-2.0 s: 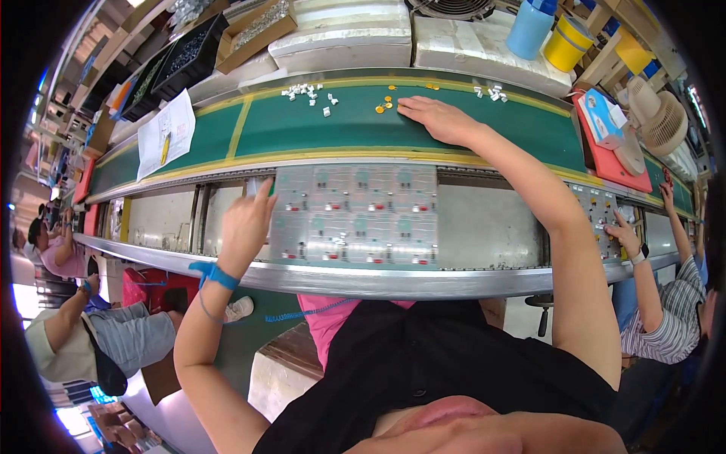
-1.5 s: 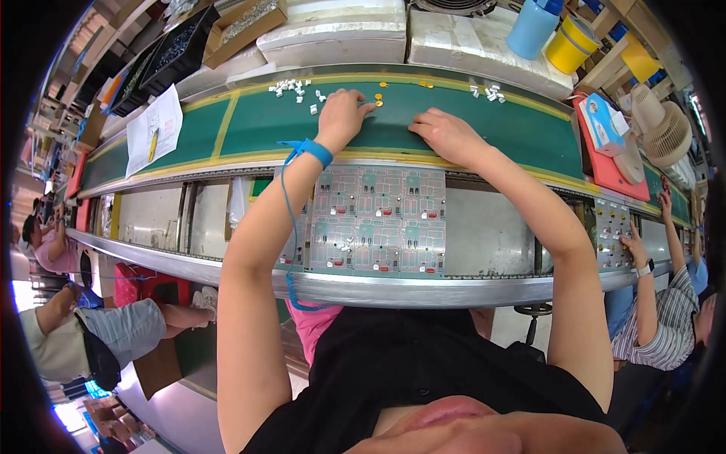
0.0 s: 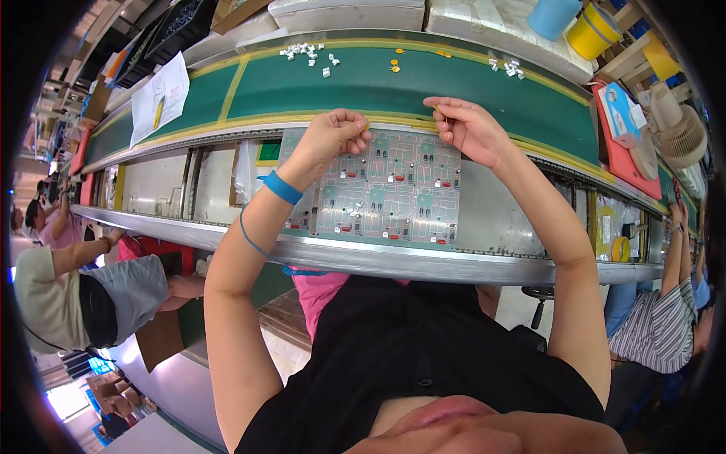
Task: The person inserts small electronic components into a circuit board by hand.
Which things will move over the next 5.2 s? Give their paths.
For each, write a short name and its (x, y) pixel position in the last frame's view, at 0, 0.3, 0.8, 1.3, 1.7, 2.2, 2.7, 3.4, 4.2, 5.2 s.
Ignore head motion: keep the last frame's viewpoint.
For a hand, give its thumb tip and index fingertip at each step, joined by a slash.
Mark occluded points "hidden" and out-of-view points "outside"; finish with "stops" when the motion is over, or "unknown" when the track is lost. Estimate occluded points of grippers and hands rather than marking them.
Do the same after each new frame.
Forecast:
yellow disc capacitor: (368, 128) (370, 130) (369, 132) (367, 127) (365, 124) (338, 135) (327, 129) (329, 130) (329, 131) hidden
bunch of yellow disc capacitors: (436, 108) (436, 120) (432, 125) (418, 143) (421, 148) (417, 151) (428, 134) (437, 146) (446, 149) (415, 202)
left hand: (363, 121)/(367, 123) (366, 140)/(368, 134) (369, 143)/(368, 134) (374, 145)/(376, 139) (361, 125)/(365, 122) (333, 129)/(338, 131) (324, 138)/(326, 129) (325, 139)/(326, 131) (325, 137)/(325, 130) (341, 109)/(342, 99)
right hand: (441, 107)/(426, 104) (439, 117)/(428, 113) (437, 125)/(426, 120) (425, 142)/(417, 138) (426, 147)/(421, 145) (434, 152)/(425, 152) (440, 139)/(428, 134) (437, 148)/(435, 145) (444, 141)/(439, 137) (428, 201)/(422, 198)

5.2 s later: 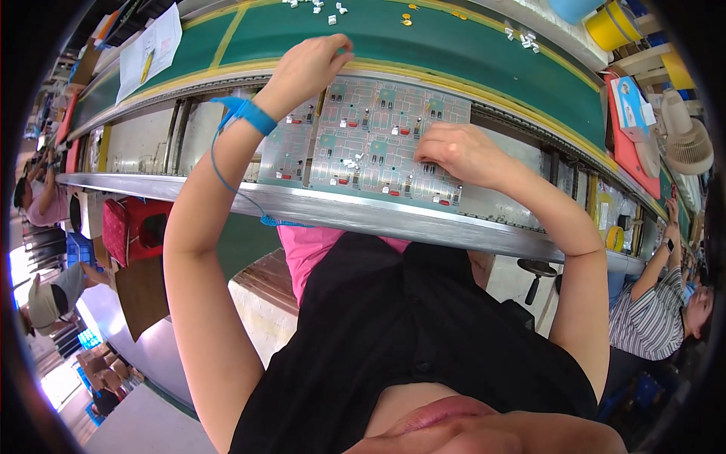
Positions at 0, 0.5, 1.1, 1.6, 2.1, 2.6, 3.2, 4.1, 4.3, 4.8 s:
pair of yellow disc capacitors: (406, 19) (414, 21) (397, 22) (386, 28) (380, 28) (317, 83) (313, 119) (312, 131) stops
small bunch of yellow capacitors: (459, 15) (459, 15) (454, 12) (454, 18) (453, 39) (379, 145) (367, 147) (361, 156) stops
left hand: (345, 57)/(347, 48) (402, 27)/(415, 19) (395, 24)/(400, 21) (387, 26)/(381, 23) (381, 27)/(381, 26) (330, 62)/(337, 64) (315, 111)/(322, 108) (315, 138)/(315, 133) stops
right hand: (431, 159)/(425, 155) (433, 175)/(435, 171) (464, 23)/(459, 18) (457, 22)/(456, 16) (459, 31)/(449, 35) (390, 146)/(383, 140) (387, 147)/(381, 144) (383, 155)/(385, 149) (381, 153)/(383, 149) (387, 159)/(370, 152)

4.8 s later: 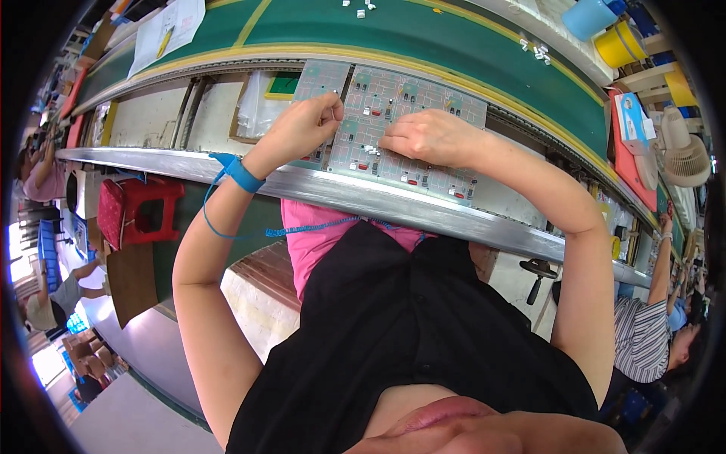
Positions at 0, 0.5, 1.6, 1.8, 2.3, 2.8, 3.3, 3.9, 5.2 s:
narrow circuit board panel: (320, 93) (320, 93) (310, 120) (310, 120) (310, 122) (383, 123) stops
small bunch of yellow capacitors: (383, 142) (391, 115) hidden hidden hidden hidden hidden hidden hidden
left hand: (334, 126)/(335, 119) (335, 126)/(336, 119) (258, 112)/(268, 109) (262, 114)/(268, 109) (266, 120)/(269, 122) (278, 116)/(279, 117) (311, 134)/(312, 132) (322, 124)/(321, 121) (341, 136)/(342, 130)
right hand: (405, 150)/(389, 142) (419, 129)/(394, 116) (307, 73)/(305, 71) (308, 73)/(305, 72) (295, 83)/(293, 81) (302, 84)/(299, 82) (375, 30)/(373, 30) (425, 14)/(424, 17) (511, 130)/(508, 121)

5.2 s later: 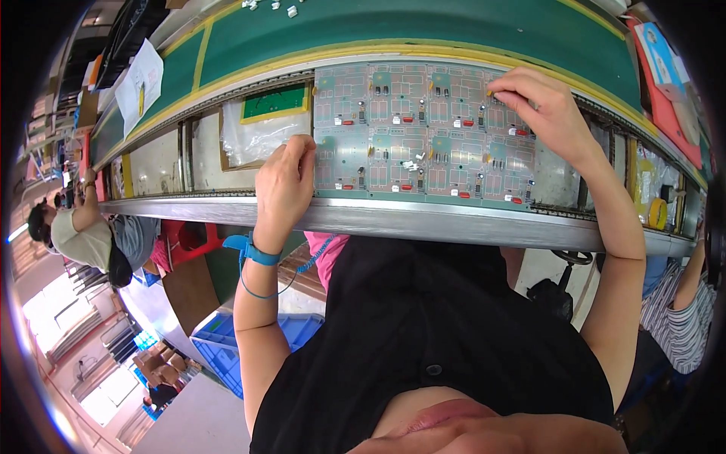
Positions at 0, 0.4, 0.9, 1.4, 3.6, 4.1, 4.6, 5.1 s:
left hand: (311, 153)/(309, 146) (309, 152)/(306, 146) (315, 150)/(316, 145) (312, 149)/(314, 141) (276, 144)/(276, 131) (282, 148)/(285, 140) (282, 149)/(285, 143) unknown
right hand: (504, 96)/(497, 86) (506, 117)/(501, 105) (506, 128)/(499, 117) (513, 175)/(509, 166) (497, 167)/(491, 158) (498, 169)/(494, 160) (499, 171)/(497, 162) (498, 170)/(502, 167)

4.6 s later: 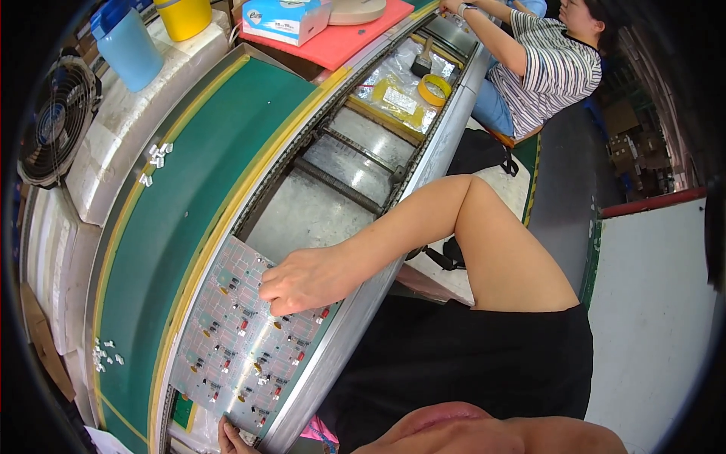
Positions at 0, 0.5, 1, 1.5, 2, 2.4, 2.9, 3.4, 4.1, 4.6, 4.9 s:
handful of white connectors: hidden hidden hidden hidden hidden hidden (155, 159) (161, 153) (178, 166) (178, 157) (182, 161)
handful of white connectors: hidden hidden hidden hidden hidden hidden hidden hidden (100, 350) (100, 349) (98, 370)
right hand: (297, 308)/(289, 304) (296, 307)/(294, 302) (296, 308)/(293, 302) (295, 309)/(293, 302) (297, 305)/(292, 301) (301, 300)/(294, 299) (173, 172)/(159, 160) (170, 156)/(172, 145) (182, 169)/(174, 154) (181, 166)/(187, 152) (179, 167)/(190, 151)

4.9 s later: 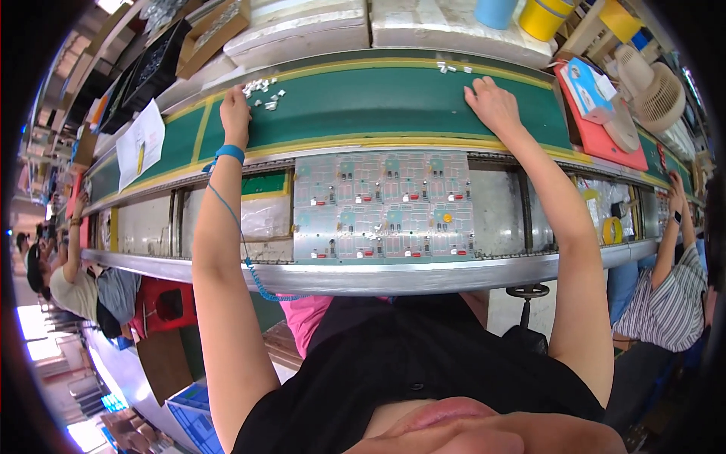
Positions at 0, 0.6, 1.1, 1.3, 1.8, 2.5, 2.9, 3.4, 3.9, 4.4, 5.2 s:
handful of white connectors: (470, 89) (498, 85) (482, 106) (479, 120) (466, 133) (444, 151) (469, 128) (491, 159) (490, 161) (487, 161) (481, 175)
handful of white connectors: (240, 91) (268, 86) (260, 88) (254, 91) (245, 100) (311, 96) (342, 103) (402, 123) (425, 146) (416, 136) (406, 155)
left hand: (243, 85)/(246, 85) (280, 87)/(262, 79) (274, 92)/(261, 98) (266, 95)/(256, 99) (243, 85)/(248, 85) (313, 75)/(319, 72) (351, 81)/(360, 79) (409, 110)/(411, 111) (432, 148)/(427, 142) (433, 144)/(434, 135) (421, 139)/(428, 137)
right hand: (466, 89)/(478, 91) (503, 66)/(497, 73) (474, 84)/(476, 89) (470, 97)/(470, 99) (455, 134)/(450, 129) (447, 156)/(442, 152) (459, 124)/(454, 129) (483, 136)/(469, 141) (485, 135)/(474, 133) (482, 146)/(469, 138) (463, 187)/(464, 183)

